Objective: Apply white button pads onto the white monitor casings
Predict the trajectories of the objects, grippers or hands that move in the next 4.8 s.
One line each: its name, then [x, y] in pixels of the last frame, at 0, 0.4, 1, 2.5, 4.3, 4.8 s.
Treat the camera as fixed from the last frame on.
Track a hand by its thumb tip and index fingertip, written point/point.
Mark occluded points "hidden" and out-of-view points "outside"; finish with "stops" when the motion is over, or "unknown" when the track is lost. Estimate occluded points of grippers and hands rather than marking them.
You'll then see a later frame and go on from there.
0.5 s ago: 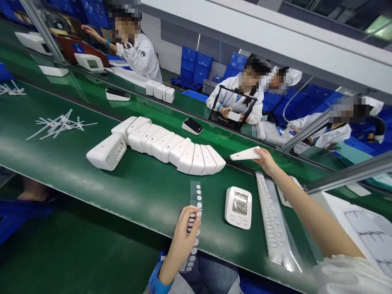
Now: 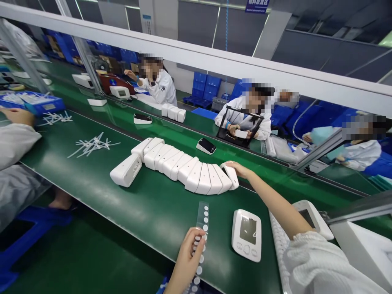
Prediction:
clear strip of white button pads: [200, 243] [202, 232] [198, 230] [199, 226] [239, 254] [241, 259]
white monitor casing with screen: [231, 176] [229, 177] [229, 186] [229, 183] [232, 187] [232, 187]
row of white monitor casings: [176, 165] [179, 167] [178, 166] [181, 165] [185, 168] [185, 168]
left hand: [204, 237]/[207, 238] [204, 231]/[207, 234] [201, 214]/[203, 218] [217, 215]/[215, 218] [235, 255]/[232, 245] [242, 256]/[238, 246]
right hand: [224, 162]/[222, 165] [221, 164]/[220, 170] [222, 169]/[221, 171] [221, 199]/[217, 182] [247, 258]/[245, 252] [247, 258]/[247, 257]

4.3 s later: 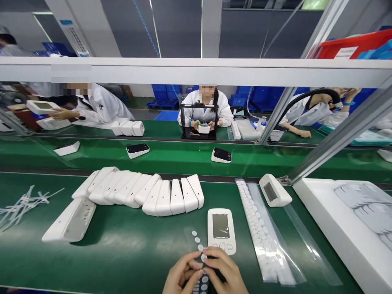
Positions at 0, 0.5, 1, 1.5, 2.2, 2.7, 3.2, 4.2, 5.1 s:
clear strip of white button pads: [202, 265] [203, 272] [203, 262] [204, 264] [198, 259] [195, 260] [193, 274] [209, 251] [209, 231]
left hand: [199, 269]/[201, 255] [202, 269]/[203, 255] [200, 263]/[201, 247] [201, 274]/[200, 248] [198, 282]/[201, 255] [199, 271]/[204, 254] [197, 273]/[203, 258] [215, 248]/[209, 231] [222, 243]/[210, 226]

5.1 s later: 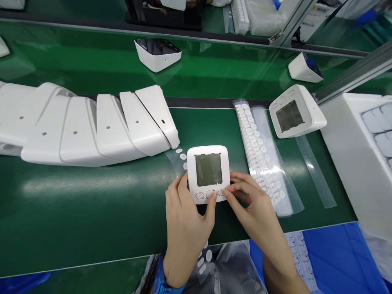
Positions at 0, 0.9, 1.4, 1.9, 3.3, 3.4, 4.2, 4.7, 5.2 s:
right hand: [225, 189]/[223, 194] [225, 189]/[224, 194] [225, 189]/[223, 194] [225, 190]/[224, 194] [228, 193]/[229, 193] [229, 193]/[229, 193] [227, 197]/[227, 195] [227, 194]/[228, 194] [238, 186]/[233, 180]

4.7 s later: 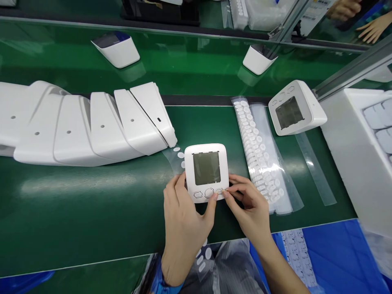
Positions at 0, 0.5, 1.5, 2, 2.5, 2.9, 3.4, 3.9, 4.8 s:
white monitor casing with screen: [207, 172] [207, 172] [235, 142] [202, 21] [191, 2] [223, 0] [223, 0] [223, 0] hidden
clear strip of white button pads: [198, 208] [198, 208] [159, 203] [155, 204] [152, 206] [169, 234] [187, 239] [199, 236] [170, 237]
left hand: [213, 193]/[190, 171] [204, 191]/[191, 173] [155, 227]/[175, 203] unknown
right hand: [226, 193]/[226, 192] [236, 185]/[232, 178] [264, 149]/[258, 137] outside outside [182, 219]/[171, 221] [194, 250]/[184, 260] [208, 242]/[200, 251] [152, 189]/[139, 187]

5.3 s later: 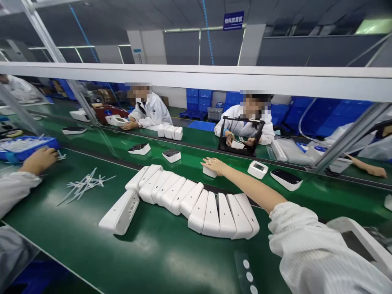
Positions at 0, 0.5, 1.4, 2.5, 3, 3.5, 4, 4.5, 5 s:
white monitor casing with screen: [211, 170] [248, 179] [303, 293] [295, 282] stops
right hand: [207, 172]/[203, 166] [242, 179]/[248, 164] outside outside outside outside outside outside outside

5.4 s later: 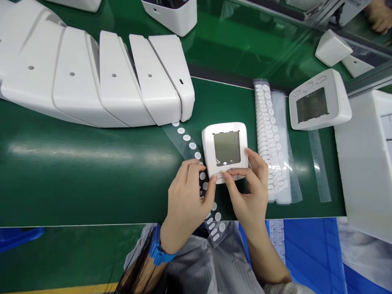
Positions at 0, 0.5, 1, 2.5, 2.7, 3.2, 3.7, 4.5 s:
clear strip of white button pads: [203, 180] [203, 180] [200, 186] [191, 185] [208, 184] stops
white monitor casing with screen: [226, 152] [227, 152] [225, 160] [225, 157] [228, 156] [229, 153] stops
left hand: [214, 176]/[208, 171] [214, 175]/[208, 171] [205, 180]/[204, 176] [199, 182]/[196, 161] [219, 178]/[206, 153] [227, 174]/[203, 152] stops
right hand: [227, 173]/[228, 175] [226, 174]/[228, 176] [220, 175]/[237, 154] [245, 174]/[240, 177] [241, 172]/[237, 178] stops

